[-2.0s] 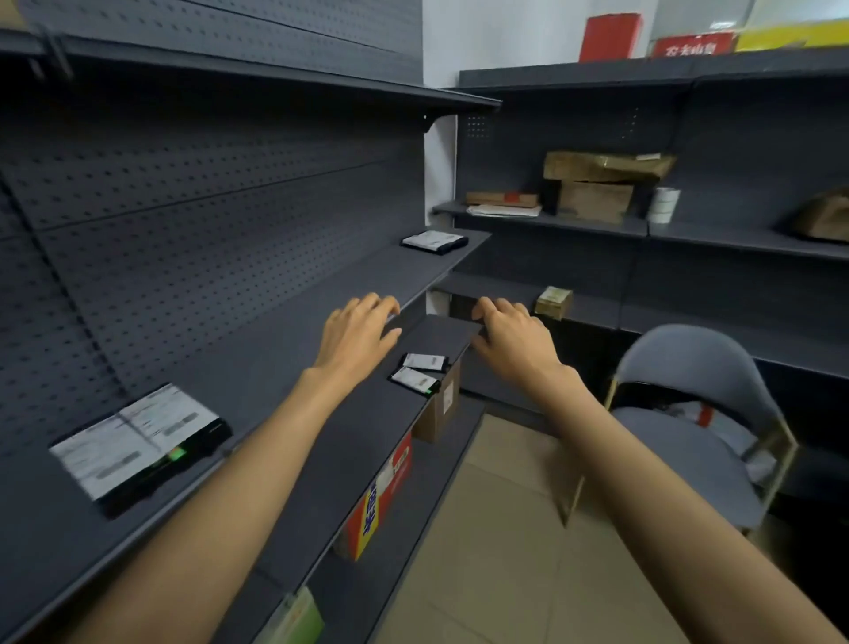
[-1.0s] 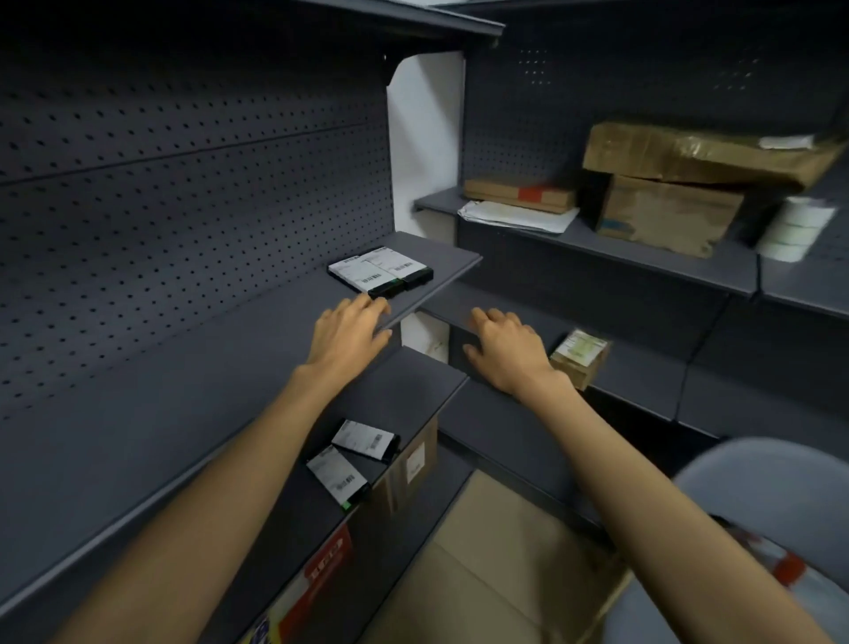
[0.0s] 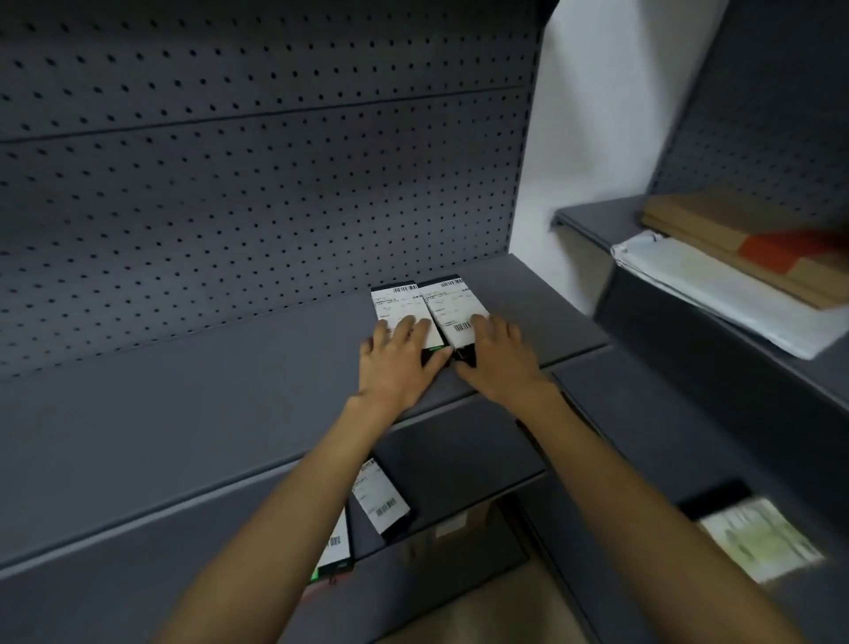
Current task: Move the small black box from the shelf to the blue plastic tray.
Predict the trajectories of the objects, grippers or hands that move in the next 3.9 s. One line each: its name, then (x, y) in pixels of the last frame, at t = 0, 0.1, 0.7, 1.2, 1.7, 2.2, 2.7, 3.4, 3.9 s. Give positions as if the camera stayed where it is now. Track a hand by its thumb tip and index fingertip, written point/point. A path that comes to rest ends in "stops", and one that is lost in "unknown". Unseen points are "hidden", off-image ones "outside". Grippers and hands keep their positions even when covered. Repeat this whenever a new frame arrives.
small black box with white label: (403, 313) (401, 318) (303, 307) outside hidden hidden hidden hidden outside
small black box with white label: (455, 312) (459, 313) (384, 288) outside hidden hidden hidden outside outside
left hand: (447, 350)/(423, 320) (450, 350)/(418, 320) (349, 342)/(323, 310) outside unknown
right hand: (455, 362)/(476, 317) (461, 359)/(481, 312) (393, 330)/(408, 280) (7, 478)/(19, 387) unknown

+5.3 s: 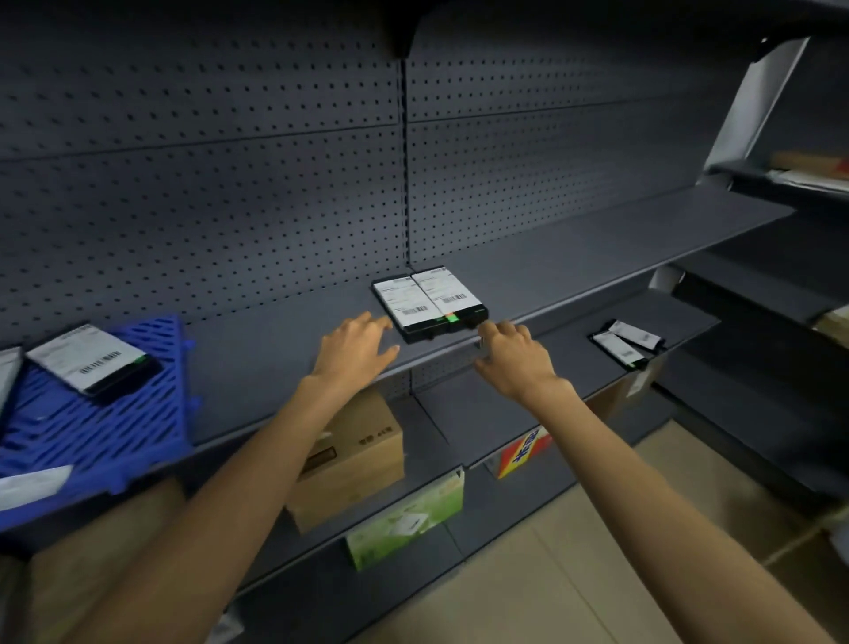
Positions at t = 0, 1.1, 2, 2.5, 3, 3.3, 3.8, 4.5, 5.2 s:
small black box with white label: (407, 305) (391, 295) (214, 336) outside outside outside outside outside outside
small black box with white label: (450, 295) (442, 283) (294, 303) (93, 342) (49, 350) (51, 352) (64, 346) stops
left hand: (396, 344)/(387, 322) (424, 309)/(399, 293) (276, 342)/(228, 324) (39, 397)/outside (9, 375)/outside (9, 367)/outside (18, 379)/outside (380, 344)/(390, 320) (753, 358)/(735, 342)
right hand: (476, 356)/(485, 331) (442, 309)/(441, 275) (311, 335)/(285, 294) (96, 382)/(82, 332) (25, 361)/(34, 329) (36, 347)/(36, 327) (104, 349)/(102, 330) (468, 361)/(470, 340) (844, 393)/(836, 378)

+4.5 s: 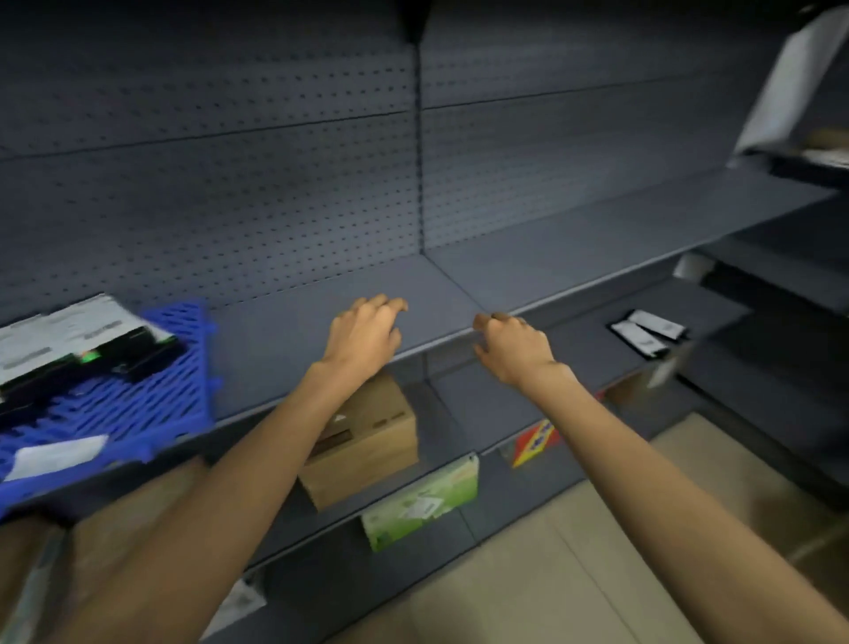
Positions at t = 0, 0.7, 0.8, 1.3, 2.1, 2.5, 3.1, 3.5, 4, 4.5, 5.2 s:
small black box with white label: (638, 339) (638, 339) (638, 339) (638, 339) (638, 339) (636, 335) (641, 344) (644, 378) (677, 505) outside outside
small black box with white label: (658, 325) (658, 325) (658, 325) (658, 325) (658, 325) (654, 323) (664, 328) (660, 347) (662, 422) (553, 484) (40, 385)
left hand: (390, 327)/(401, 303) (777, 345)/(758, 329) (773, 341)/(762, 327) (737, 304)/(727, 298) (681, 337)/(667, 329) (673, 347)/(644, 332) (675, 359)/(647, 341) (689, 387)/(656, 374) (741, 503)/(714, 508) (646, 636)/outside (22, 530)/outside
right hand: (477, 344)/(479, 324) outside outside (800, 310)/(796, 306) (715, 329)/(705, 320) (674, 337)/(672, 313) (689, 343)/(678, 320) (698, 359)/(668, 333) (712, 432)/(655, 390) (623, 502)/(545, 429) (112, 427)/(77, 344)

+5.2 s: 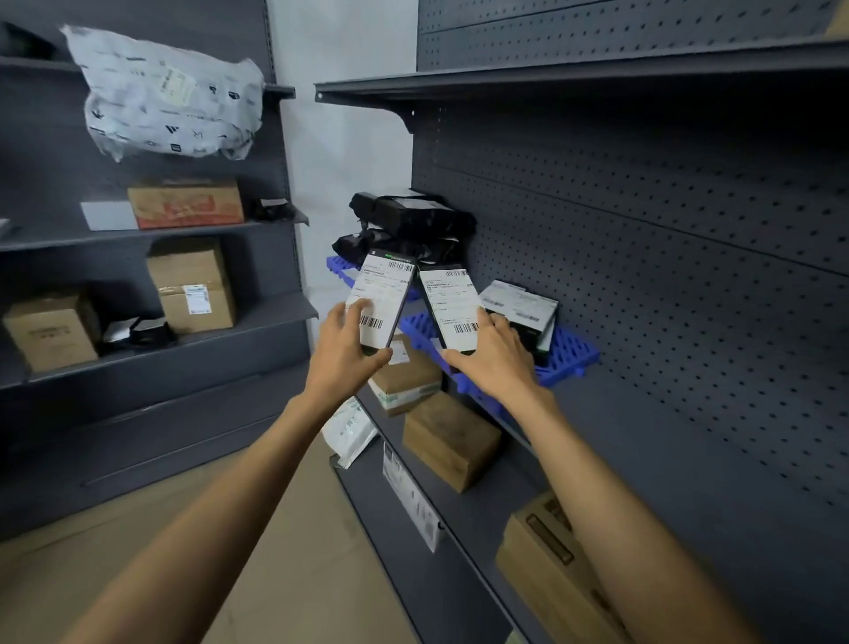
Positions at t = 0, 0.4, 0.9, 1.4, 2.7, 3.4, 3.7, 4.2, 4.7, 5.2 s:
small black box with white label: (379, 299) (419, 263) (490, 275) (491, 279) (475, 273) (485, 277) (487, 277) stops
small black box with white label: (452, 308) (466, 272) (527, 291) (529, 301) stops
left hand: (389, 349)/(367, 302) (414, 296)/(406, 262) (479, 294)/(480, 268) (482, 292)/(489, 278) (452, 302)/(475, 276) (454, 312)/(475, 281) (455, 309)/(477, 280) (460, 304)/(481, 275) (461, 303)/(479, 274) (457, 311)/(477, 279)
right hand: (443, 348)/(482, 305) (449, 296)/(491, 271) (512, 313)/(550, 295) (482, 314)/(495, 279) (462, 305)/(474, 278) (471, 317)/(480, 286) (472, 315)/(480, 287) (475, 310)/(482, 288) (474, 305)/(482, 288) (474, 318)/(485, 291)

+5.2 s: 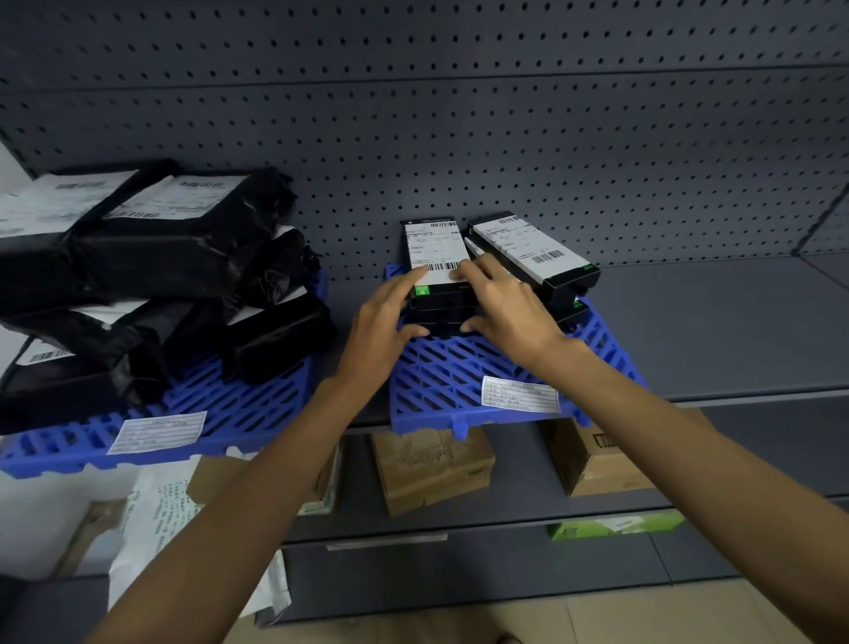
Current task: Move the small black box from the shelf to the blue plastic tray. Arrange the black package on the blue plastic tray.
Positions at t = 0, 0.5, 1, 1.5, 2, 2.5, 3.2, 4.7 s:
small black box with white label: (438, 258) (443, 256) (459, 249) (470, 255) (470, 255) (470, 255) (470, 255) (447, 256)
small black box with white label: (532, 254) (532, 254) (531, 248) (545, 248) (547, 250) (554, 257) (543, 252) (510, 258)
left hand: (423, 332)/(422, 269) (435, 330)/(430, 269) (536, 293)/(514, 263) (567, 291)/(513, 254) (555, 295)/(532, 255) (553, 331)/(548, 273) (529, 320)/(521, 267) (434, 287)/(440, 255)
right hand: (470, 323)/(458, 277) (484, 314)/(469, 268) (559, 276)/(545, 251) (570, 272)/(552, 246) (569, 275)/(548, 245) (585, 320)/(558, 256) (557, 319)/(545, 245) (507, 268)/(476, 234)

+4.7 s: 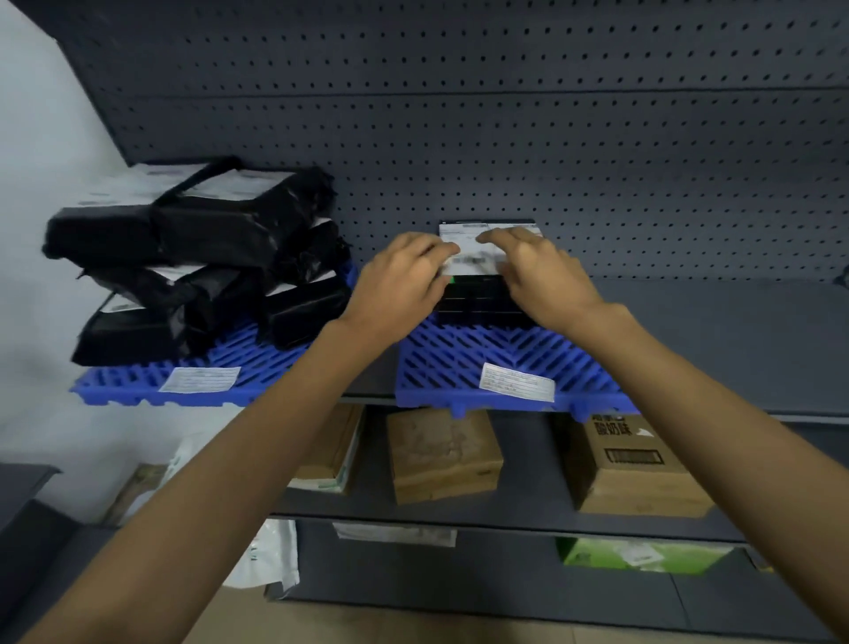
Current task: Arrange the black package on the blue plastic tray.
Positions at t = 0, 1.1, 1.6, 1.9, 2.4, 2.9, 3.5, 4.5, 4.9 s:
small black box with white label: (513, 252) (500, 225) stops
black plastic-wrapped package: (126, 212) (123, 198) (150, 210) (155, 211) (138, 209) (87, 219) (65, 224) (70, 219) (70, 219)
black plastic-wrapped package: (241, 215) (221, 201) (266, 188) (266, 202) (273, 204) (273, 204) (273, 204) (263, 209) (261, 209)
left hand: (443, 274)/(451, 247) (142, 229)/(123, 208) (177, 255)/(168, 206) (223, 298)/(176, 208) (190, 293)/(112, 203) (109, 289)/(38, 210) (67, 294)/(0, 218) (265, 227)/(248, 184) (312, 226)/(261, 181)
right hand: (512, 263)/(486, 231) (230, 204)/(200, 171) (302, 181)/(260, 158) (323, 210)/(273, 180) (214, 285)/(132, 188) (141, 290)/(81, 200) (107, 293)/(46, 207) (306, 217)/(288, 168) (319, 247)/(284, 176)

